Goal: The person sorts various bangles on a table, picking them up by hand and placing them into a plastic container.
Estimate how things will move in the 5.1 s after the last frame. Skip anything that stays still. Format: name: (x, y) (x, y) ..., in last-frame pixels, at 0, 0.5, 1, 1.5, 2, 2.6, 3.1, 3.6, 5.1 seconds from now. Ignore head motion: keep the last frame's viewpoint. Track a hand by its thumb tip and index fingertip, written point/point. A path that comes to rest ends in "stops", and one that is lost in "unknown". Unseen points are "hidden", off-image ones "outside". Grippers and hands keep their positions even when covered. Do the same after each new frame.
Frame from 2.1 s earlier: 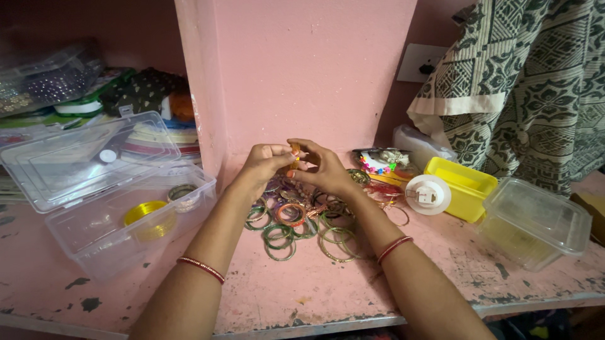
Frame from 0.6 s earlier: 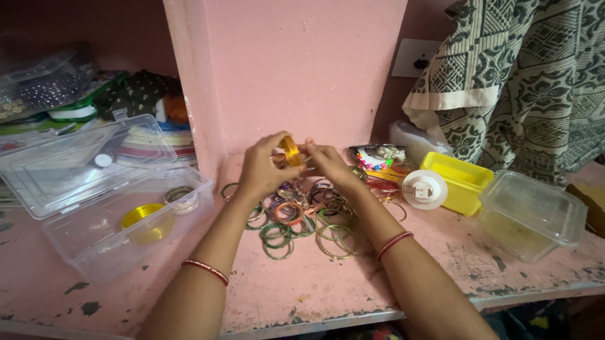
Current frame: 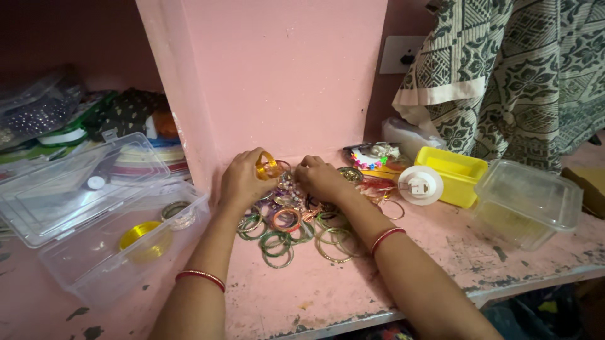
stack of amber-gold bangles: (267, 166) (266, 166) (277, 166) (281, 162) (250, 150) (256, 155) (276, 173) stops
yellow plastic tub: (452, 177) (452, 177) (452, 177) (452, 177) (452, 177) (452, 177) (452, 177) (444, 179) (465, 185)
small clear lidded container: (526, 203) (526, 203) (526, 203) (526, 203) (526, 203) (526, 203) (526, 203) (518, 206) (551, 217)
left hand: (276, 178)/(265, 156) (277, 179)/(264, 156) (289, 180)/(277, 154) (289, 178)/(277, 145) (266, 160)/(246, 139) (269, 164)/(249, 141) (278, 189)/(274, 159) (278, 192)/(274, 162) (282, 190)/(278, 156)
right hand: (299, 185)/(298, 176) (299, 174)/(304, 171) (294, 157)/(295, 158) (291, 162)/(285, 153) (287, 176)/(285, 164) (311, 166)/(309, 156) (346, 155)/(354, 140) (368, 152)/(365, 146) (405, 183)/(399, 177)

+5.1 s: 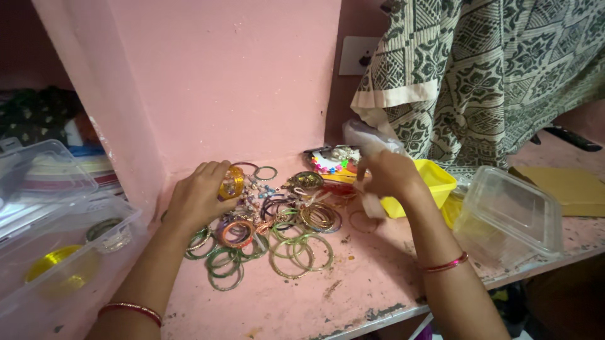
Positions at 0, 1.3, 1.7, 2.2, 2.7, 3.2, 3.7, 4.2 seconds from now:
stack of amber-gold bangles: (232, 183) (235, 185) (234, 184) (233, 186) (233, 185) (249, 184) (281, 185) (283, 186)
round white plastic holder: (372, 194) (370, 174) stops
thin amber bangle: hidden hidden hidden hidden (338, 193) (317, 174) (289, 182) hidden
red tasseled ornament: (338, 189) (330, 184) (292, 176) stops
left hand: (235, 203)/(228, 165) (237, 202)/(231, 170) (238, 202)/(231, 169) (237, 204)/(230, 170) (237, 203)/(231, 169) (254, 200)/(246, 165) (287, 204)/(274, 163) (292, 205)/(278, 165)
right hand: (367, 187)/(361, 181) (330, 165)/(326, 160) (318, 175)/(310, 162) (334, 191)/(327, 187) (336, 186)/(335, 184) (317, 176)/(323, 174) (297, 192)/(302, 189) (295, 194)/(282, 160)

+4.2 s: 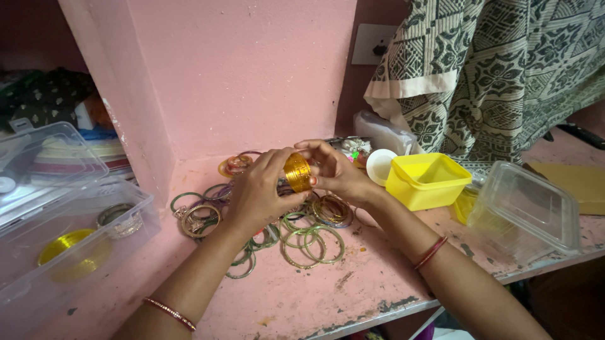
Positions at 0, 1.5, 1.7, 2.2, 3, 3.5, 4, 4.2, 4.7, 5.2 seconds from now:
stack of amber-gold bangles: (297, 173) (302, 178) (305, 178) (303, 182) (279, 158) (38, 218) (7, 277) (7, 275) (1, 290) (27, 294)
left hand: (306, 193)/(293, 152) (308, 207)/(298, 153) (306, 204)/(301, 153) (304, 204)/(304, 157) (296, 175)/(273, 132) (40, 260)/(54, 190) outside/(24, 265) outside/(24, 263) (5, 308)/(22, 276) (10, 309)/(18, 292)
right hand: (309, 182)/(296, 147) (304, 188)/(296, 147) (307, 186)/(300, 149) (306, 189)/(297, 150) (312, 174)/(306, 139) (311, 173)/(306, 138) (310, 172)/(307, 141) (311, 172)/(308, 142) (311, 173)/(306, 146) (310, 174)/(304, 148)

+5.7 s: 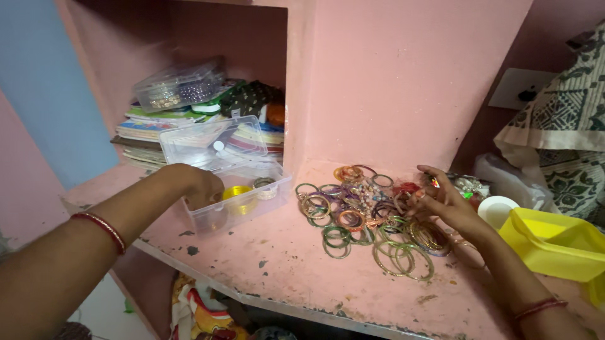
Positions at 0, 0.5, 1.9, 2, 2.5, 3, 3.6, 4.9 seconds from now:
single thin yellow bangle: hidden hidden hidden hidden hidden (377, 176) (364, 168) (351, 162)
left hand: (197, 212)/(204, 204) (221, 168)/(222, 165) (350, 188)/(349, 188) (350, 186)/(349, 187) (361, 183)/(362, 178) (367, 181)/(366, 171) (355, 159)/(351, 169) (341, 153)/(335, 166)
right hand: (418, 197)/(418, 169) (422, 197)/(422, 169) (415, 208)/(420, 207) (419, 206)/(422, 207) (421, 173)/(423, 168) (388, 174)/(390, 170) (388, 182)/(384, 174) (413, 164)/(416, 171)

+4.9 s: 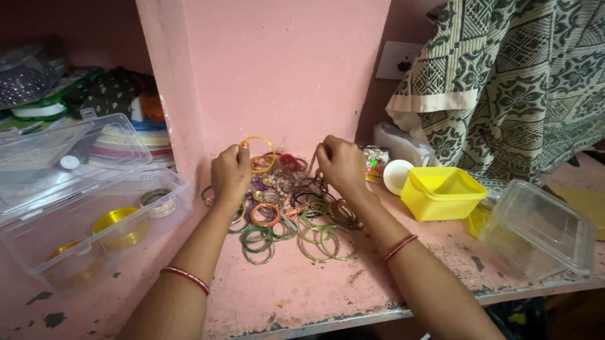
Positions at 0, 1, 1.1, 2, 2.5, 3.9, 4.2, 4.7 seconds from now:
single thin yellow bangle: (258, 154) (266, 160) (270, 162) (273, 170) (273, 170) (284, 176) (282, 170) (289, 174)
left hand: (244, 146)/(241, 161) (255, 149)/(251, 161) (258, 151)/(253, 162) (267, 158)/(260, 164) (265, 157)/(262, 159) (273, 166)/(274, 146) (279, 177)/(280, 145) (289, 197)/(292, 151)
right hand: (321, 146)/(324, 152) (299, 159)/(300, 152) (295, 163)/(295, 151) (292, 165)/(291, 156) (294, 172)/(288, 162) (289, 170)/(292, 176) (288, 165)/(289, 175) (294, 165)/(294, 173)

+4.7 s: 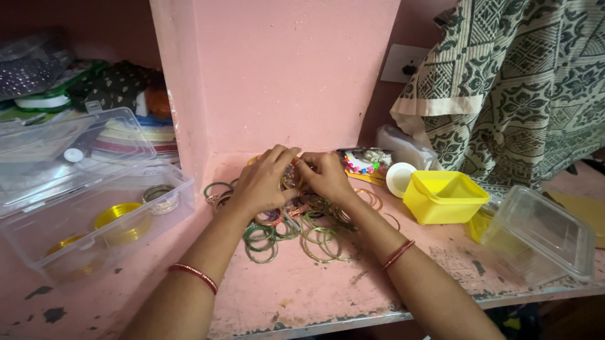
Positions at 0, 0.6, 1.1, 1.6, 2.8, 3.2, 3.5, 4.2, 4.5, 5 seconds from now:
single thin yellow bangle: (294, 172) (292, 169) (293, 171) (291, 169) (280, 150) (170, 171) (132, 185) (131, 193) (126, 202) hidden
left hand: (293, 195)/(298, 149) (294, 188)/(289, 154) (289, 188)/(288, 156) (287, 189)/(289, 156) (293, 167)/(272, 136) (183, 191)/(163, 154) (162, 194)/(117, 178) (157, 204)/(121, 185) (139, 199)/(120, 190) (108, 218)/(102, 216)
right hand: (299, 163)/(299, 172) (298, 162)/(298, 172) (297, 166)/(297, 169) (294, 167)/(298, 169) (309, 155)/(309, 157) (312, 156)/(312, 157) stops

